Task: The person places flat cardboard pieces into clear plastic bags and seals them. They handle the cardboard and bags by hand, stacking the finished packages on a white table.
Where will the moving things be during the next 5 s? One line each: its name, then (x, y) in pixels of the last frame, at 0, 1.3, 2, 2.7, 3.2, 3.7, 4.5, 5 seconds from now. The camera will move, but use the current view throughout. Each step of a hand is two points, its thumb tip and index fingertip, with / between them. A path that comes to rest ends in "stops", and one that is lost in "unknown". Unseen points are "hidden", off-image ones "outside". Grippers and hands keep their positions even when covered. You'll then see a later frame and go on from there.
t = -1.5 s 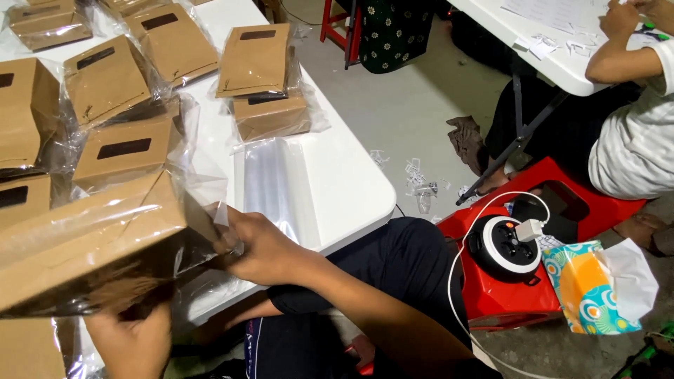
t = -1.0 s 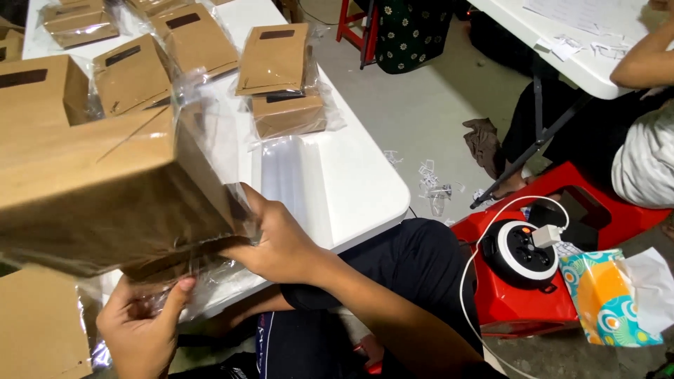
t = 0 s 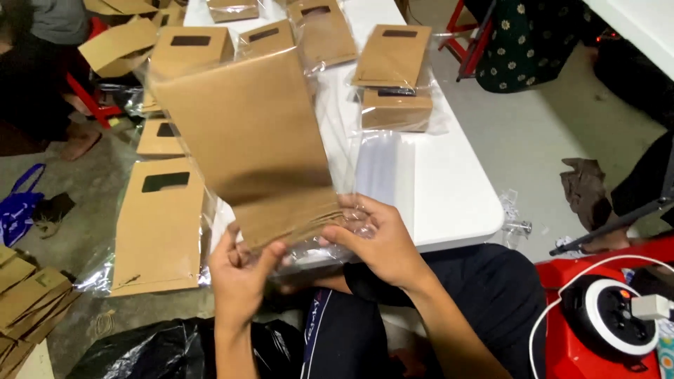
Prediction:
brown window box in clear plastic bag: (253, 147) (295, 153) (327, 172) (321, 244) (280, 244) (218, 234) (308, 235) (339, 239)
left hand: (280, 247)/(247, 218) (332, 257)/(301, 246) (370, 264)/(355, 246) (327, 317)/(356, 304) (308, 331)/(298, 290) (277, 322)/(260, 291) (324, 332)/(314, 292) (318, 366)/(310, 309)
right hand: (323, 232)/(327, 205) (525, 261)/(486, 232) (407, 262)/(410, 258) (379, 309)/(371, 310) (385, 372)/(396, 366) (364, 320)/(353, 330) (362, 323)/(367, 345) (376, 303)/(373, 321)

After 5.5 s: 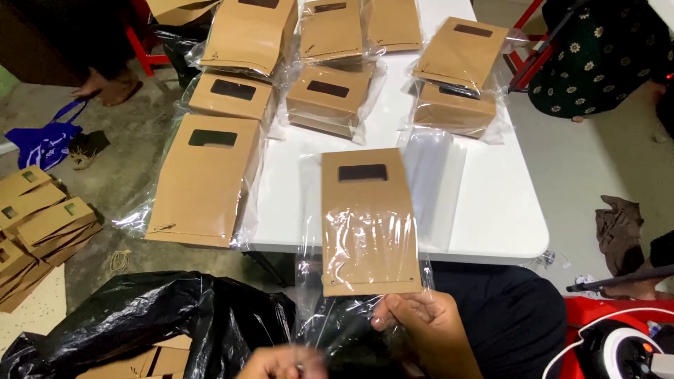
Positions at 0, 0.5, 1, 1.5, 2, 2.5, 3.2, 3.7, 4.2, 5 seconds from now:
brown window box in clear plastic bag: (369, 223) (349, 235) (352, 250) (347, 239) (341, 240) (332, 244) (329, 237) (312, 272) (309, 231) (305, 209)
left hand: (291, 352)/(317, 351) (335, 312)/(336, 294) (339, 332)/(335, 305) (331, 332)/(326, 328) (333, 321)/(318, 337) (319, 328)/(319, 335) (300, 304)/(287, 308) (285, 290)/(257, 298) (273, 185)/(244, 189) (275, 188)/(234, 177)
right hand: (386, 296)/(378, 320) (388, 329)/(388, 298) (372, 319)/(367, 319) (381, 331)/(372, 320) (383, 320)/(382, 331) (383, 321)/(380, 335) (386, 302)/(381, 305) (412, 283)/(415, 287) (388, 182)/(404, 184) (393, 164)/(388, 142)

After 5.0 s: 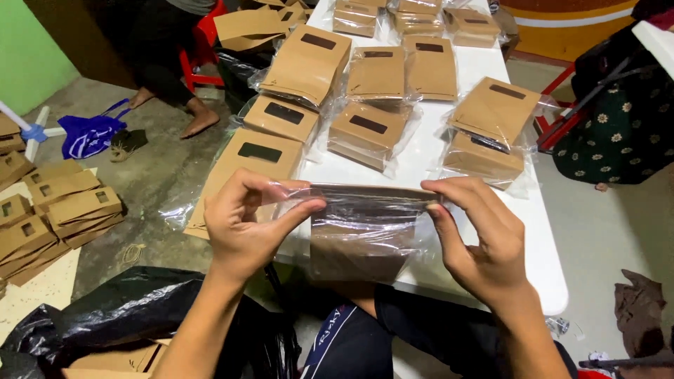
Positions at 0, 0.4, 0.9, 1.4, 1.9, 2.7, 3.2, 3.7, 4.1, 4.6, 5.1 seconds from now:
brown window box in clear plastic bag: (365, 232) (391, 204) (437, 3) (399, 77) (397, 85) (398, 90) stops
clear plastic bag: hidden hidden hidden hidden hidden (467, 217) (491, 219) (471, 338) outside (423, 333) (426, 332)
left hand: (320, 209)/(288, 194) (336, 182)/(338, 130) (372, 7)/(377, 18) (375, 97)/(371, 93) (357, 113)/(372, 93) (443, 240)/(431, 196) (437, 255)/(431, 223) (398, 275)/(418, 253) (449, 311)/(452, 301) (337, 250)/(350, 266) (349, 269)/(332, 265)
right hand: (433, 205)/(432, 185) (461, 188)/(462, 174) (487, 25)/(485, 24) (424, 114)/(425, 116) (418, 141)/(417, 129) (430, 248)/(425, 238) (559, 196)/(528, 187) (529, 370)/(479, 318) (487, 348)/(468, 313) (501, 308)/(496, 314) (520, 341)/(496, 323)

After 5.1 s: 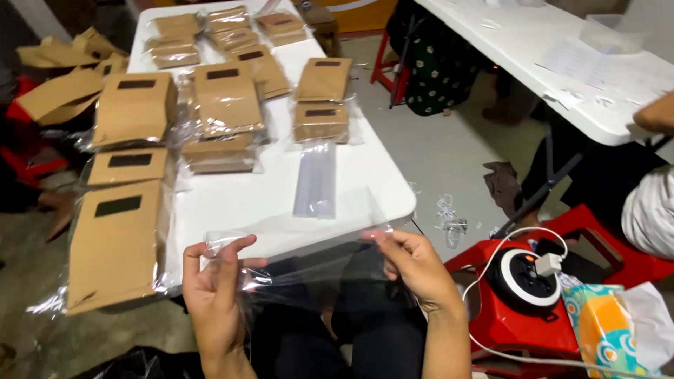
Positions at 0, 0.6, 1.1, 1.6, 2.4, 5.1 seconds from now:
clear plastic bag: (305, 263) (267, 290) (274, 257) (267, 247) (269, 281) (302, 233)
left hand: (228, 250)/(214, 256) (144, 303)/(142, 284) (143, 298)/(135, 288) unknown
right hand: (377, 236)/(364, 234) (354, 217)/(354, 219) (361, 206)/(350, 211) (345, 221)/(361, 222) (300, 234)/(318, 238) (294, 237)/(293, 198)

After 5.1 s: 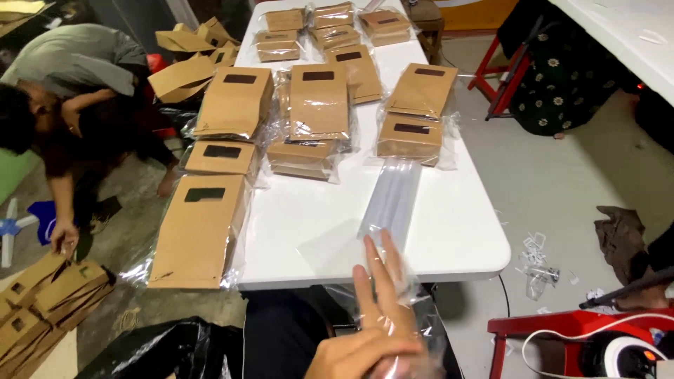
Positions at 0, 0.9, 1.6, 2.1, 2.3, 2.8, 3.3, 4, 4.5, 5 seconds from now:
clear plastic bag: (369, 290) (318, 310) (354, 284) (320, 292) (337, 286) (321, 254) (326, 234) (311, 250) (317, 238) (316, 243)
left hand: (408, 357)/(421, 349) (301, 286)/(316, 278) (321, 271)/(342, 261) (246, 260)/(280, 245) (284, 270)/(290, 237) (333, 359)/(337, 318) (317, 278)/(319, 266) (302, 301)/(300, 283) (311, 297)/(310, 287) (307, 295)/(305, 285)
right hand: (358, 280)/(365, 236) (285, 347)/(286, 267) (330, 276)/(331, 230) outside/(326, 334) (371, 358)/(362, 329) (338, 316)/(332, 267) unknown

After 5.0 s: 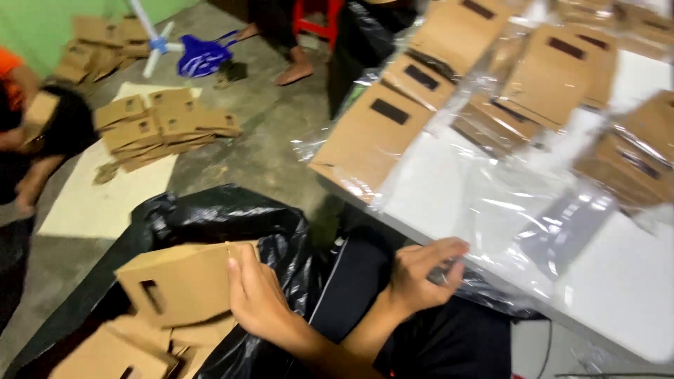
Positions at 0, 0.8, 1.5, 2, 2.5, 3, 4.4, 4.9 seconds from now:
clear plastic bag: (505, 221) (527, 227) (521, 222) (522, 211) (529, 206) (537, 208) (571, 234) outside
brown cardboard window box: (184, 284) (440, 355) (582, 371) (561, 357) (565, 342) (571, 335) (564, 321) (590, 244)
left hand: (459, 260)/(467, 251) (510, 267)/(493, 219) (496, 270)/(494, 225) (518, 297)/(525, 268) (501, 279)/(528, 262) (499, 288)/(448, 229) (528, 319)/(509, 260) (516, 265)/(515, 199)
right hand: (234, 262)/(236, 265) (494, 355)/(479, 323) (635, 378)/(634, 347) outside outside outside outside (572, 275)/(597, 248)

